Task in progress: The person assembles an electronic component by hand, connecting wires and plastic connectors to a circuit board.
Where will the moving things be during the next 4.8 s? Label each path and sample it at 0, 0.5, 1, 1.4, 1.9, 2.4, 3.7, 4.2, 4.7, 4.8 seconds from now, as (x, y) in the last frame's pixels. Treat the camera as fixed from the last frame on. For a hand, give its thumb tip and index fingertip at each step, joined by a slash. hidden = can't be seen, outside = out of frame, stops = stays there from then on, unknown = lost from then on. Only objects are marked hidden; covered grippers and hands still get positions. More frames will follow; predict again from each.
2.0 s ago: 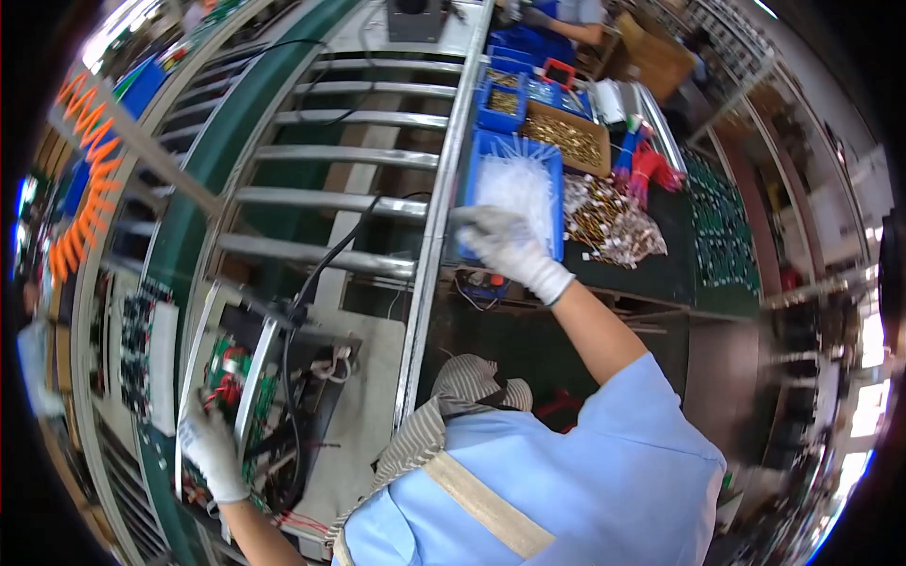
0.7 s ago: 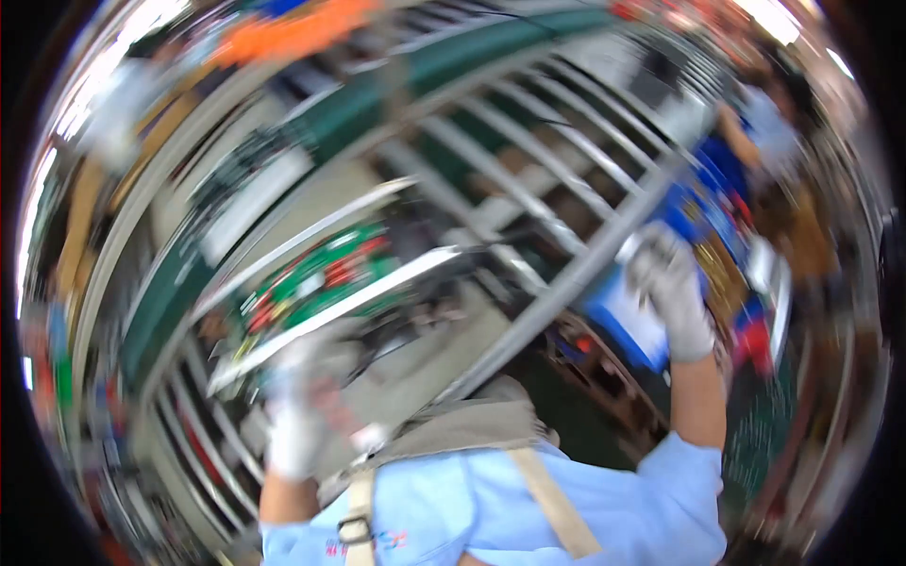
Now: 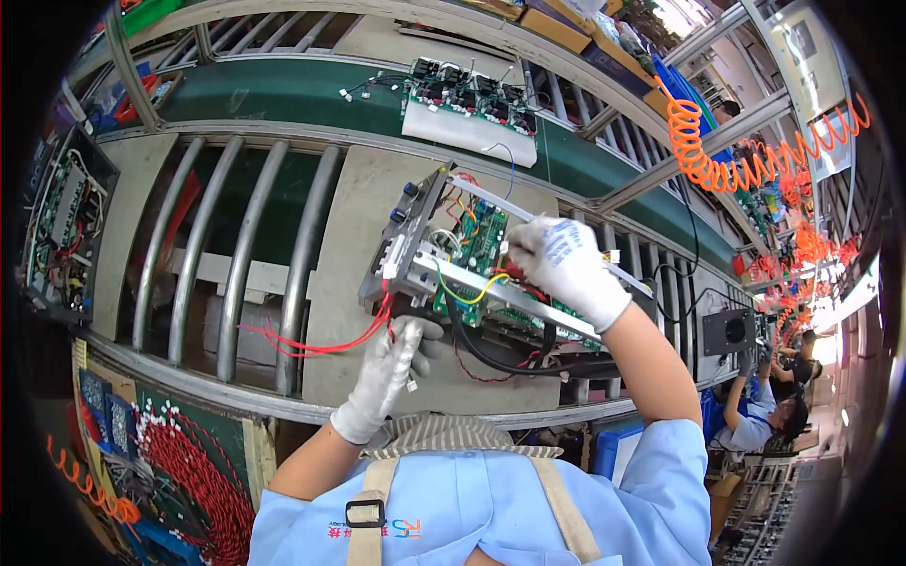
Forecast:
red and black twisted wire with white connectors: (396, 340) (403, 331) (400, 334) (387, 308) (554, 283) (543, 378) (544, 382) (511, 415) (501, 394) (497, 393)
short yellow, red and black wire with connectors: (559, 255) (584, 245) (561, 238) (525, 234) (534, 240) (543, 256) (542, 257) (559, 256) stops
left hand: (420, 324)/(438, 335) (430, 328)/(447, 320) (423, 322)/(436, 312) (412, 328)/(417, 322) (550, 283)/(542, 269) (542, 356)/(571, 324) (535, 360)/(567, 321) (507, 427)/(497, 412) (450, 403)/(449, 393) (446, 404)/(443, 393)
right hand: (518, 251)/(518, 242) (511, 252)/(521, 252) (498, 252)/(498, 249) (533, 242)/(530, 230) (576, 247)/(574, 242) (562, 281)/(555, 264) (564, 285)/(564, 267) (531, 413)/(530, 401) (465, 399)/(463, 391) (459, 403)/(457, 393)

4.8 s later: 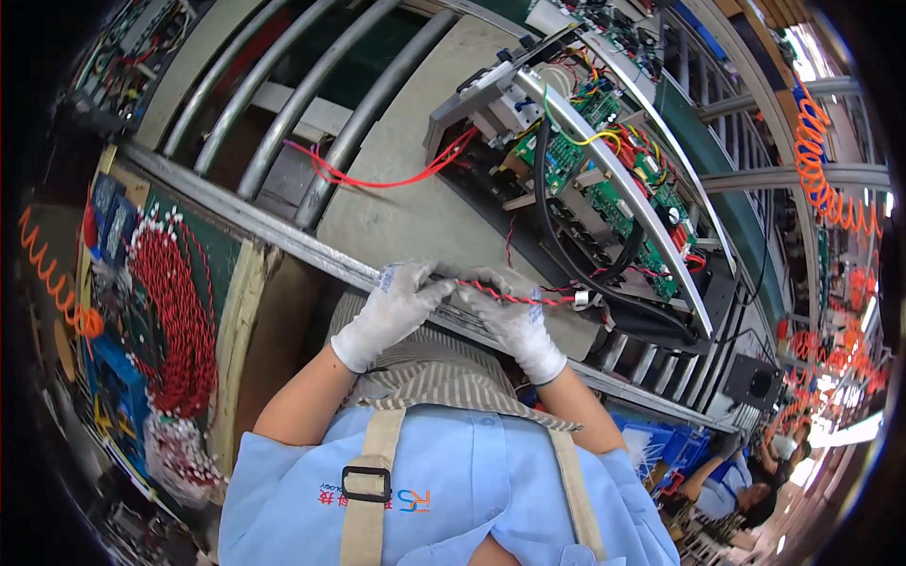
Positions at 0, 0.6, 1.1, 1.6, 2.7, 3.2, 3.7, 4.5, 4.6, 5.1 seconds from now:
red and black twisted wire with white connectors: (512, 297) (558, 232) (564, 232) (516, 230) (541, 199) (531, 186) (528, 188) (547, 204) (550, 203) (542, 201)
left hand: (449, 285)/(452, 273) (417, 270)/(425, 254) (416, 272)/(424, 257) (448, 249)/(455, 243) (447, 262)/(459, 239) (441, 256)/(451, 237) (442, 254)/(452, 236) (454, 262)/(465, 241) stops
right hand: (465, 291)/(468, 281) (547, 193)/(549, 189) (555, 205)/(557, 188) (516, 215)/(518, 195) (509, 195)/(513, 204) (500, 190)/(507, 190) (498, 189)/(506, 188) (515, 200)/(520, 196) stops

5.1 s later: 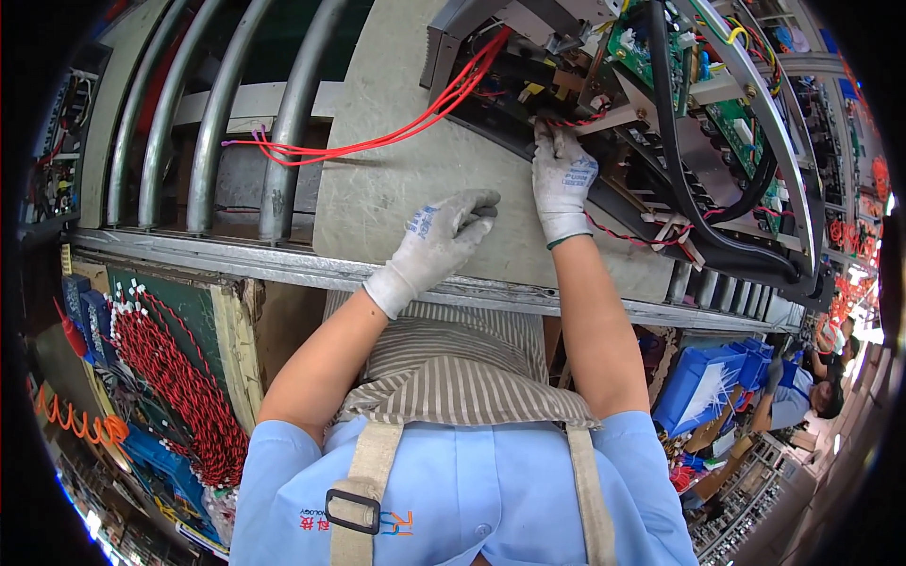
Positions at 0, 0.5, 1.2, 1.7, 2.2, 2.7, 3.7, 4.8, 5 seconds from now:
open metal electronics chassis with circuit boards: (651, 113) (651, 113) (651, 113) (651, 113) (651, 113) (651, 113) (651, 113) (606, 95) (662, 99)
left hand: (486, 225)/(493, 196) (480, 224)/(488, 196) (425, 304)/(423, 270) (570, 418)/(572, 397) (545, 171)/(547, 174) (544, 202)/(554, 203) (556, 185)/(558, 177) (719, 57)/(711, 23) (698, 56)/(656, 43)
right hand: (539, 125)/(543, 119) (530, 127)/(537, 122) (459, 241)/(456, 222) (606, 289)/(621, 255) (427, 228)/(419, 201) (838, 174)/(802, 146) (591, 151)/(574, 156) (627, 47)/(623, 42) (648, 60)/(646, 56)

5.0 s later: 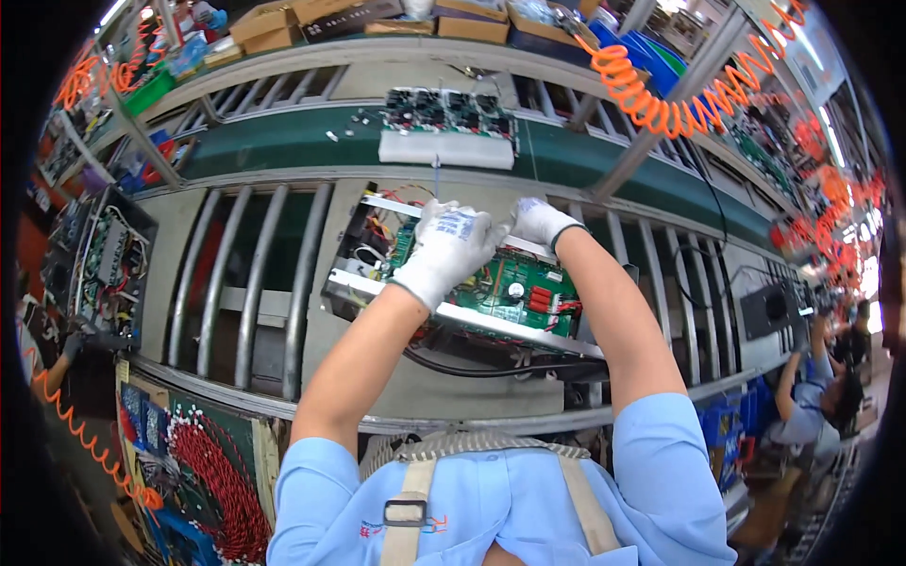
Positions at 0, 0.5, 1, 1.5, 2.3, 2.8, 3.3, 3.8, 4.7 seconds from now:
open metal electronics chassis with circuit boards: (474, 286) (460, 367) (470, 377) stops
left hand: (501, 238)/(478, 241) (463, 363)/(464, 340) (509, 315)/(505, 320) (468, 314)/(448, 309) (486, 339)/(463, 335) (485, 339)/(464, 335) (482, 340)/(462, 338) (478, 342)/(460, 337) (484, 328)/(469, 324)
right hand: (510, 235)/(514, 229) (511, 301)/(512, 303) (524, 302)/(517, 296) (533, 346)/(519, 341) (544, 356)/(513, 343) (531, 359)/(508, 346) (530, 364)/(505, 346) (523, 362)/(506, 350) (522, 309)/(523, 300)

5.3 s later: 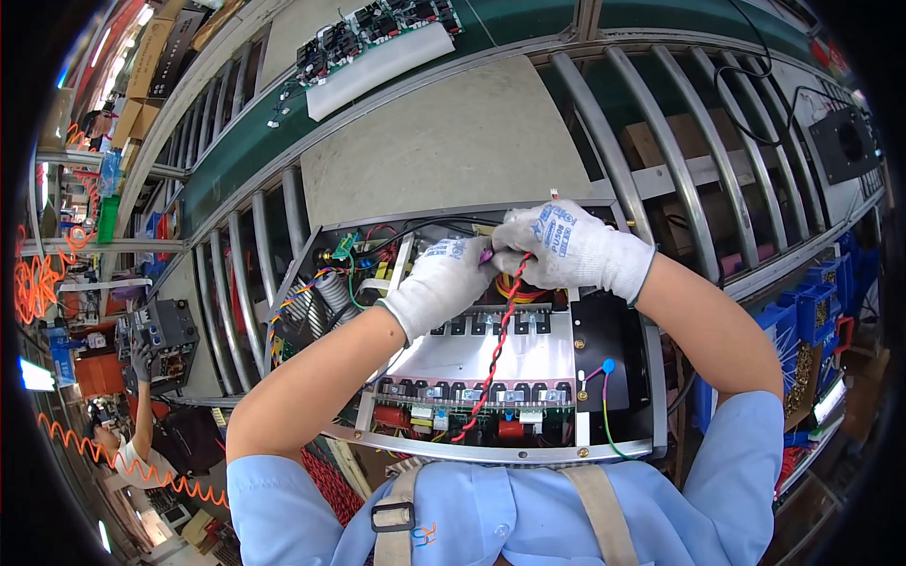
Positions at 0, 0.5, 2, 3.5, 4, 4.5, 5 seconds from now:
left hand: (493, 264)/(481, 257) (490, 268)/(477, 269) (486, 258)/(478, 257) (482, 261)/(464, 270) (483, 260)/(466, 269) (479, 242)/(468, 229) (496, 253)/(480, 184)
right hand: (506, 266)/(506, 247) (510, 254)/(513, 248) (516, 205)/(529, 200) (523, 202)/(540, 192) (516, 205)/(538, 202) (524, 185)/(509, 179) (602, 155)/(576, 95)

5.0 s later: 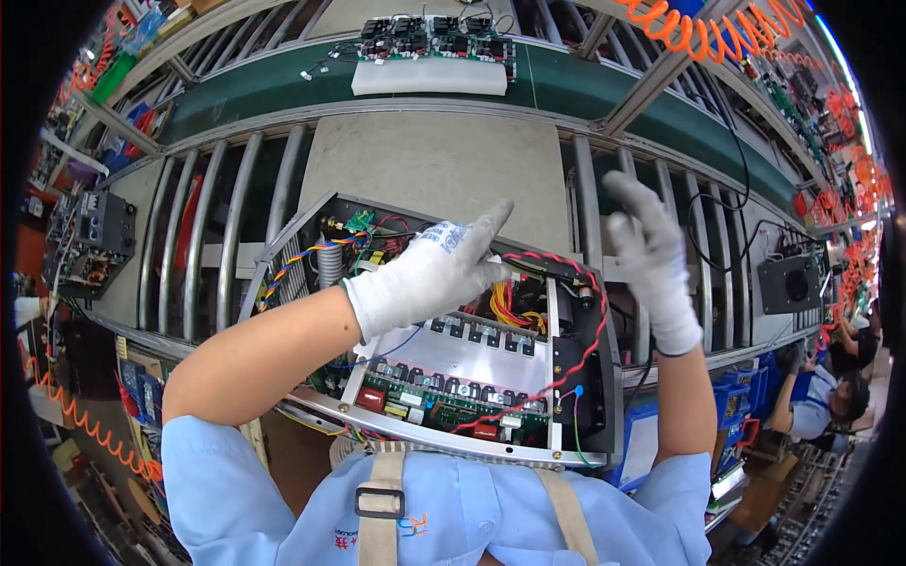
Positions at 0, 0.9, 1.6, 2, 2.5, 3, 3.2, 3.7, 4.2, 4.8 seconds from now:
open metal electronics chassis with circuit boards: (439, 337) (454, 326) (434, 317) (429, 319) (446, 328) (431, 320) (435, 338) stops
left hand: (502, 271)/(503, 211) (255, 236)/(234, 178) (288, 274)/(276, 224) (283, 274)/(275, 224) (299, 286)/(278, 226) (347, 229)/(364, 235) (358, 190)/(378, 194) (405, 251)/(408, 220) (410, 240)/(409, 217) (366, 294)/(356, 289)
right hand: (613, 226)/(615, 178) (547, 276)/(561, 276) (544, 280)/(554, 273) (547, 279)/(550, 252) (544, 277)/(551, 238) (530, 264)/(532, 216) (448, 263)/(425, 212) (441, 239)/(433, 225) (433, 244)/(434, 229) (382, 292)/(386, 277)

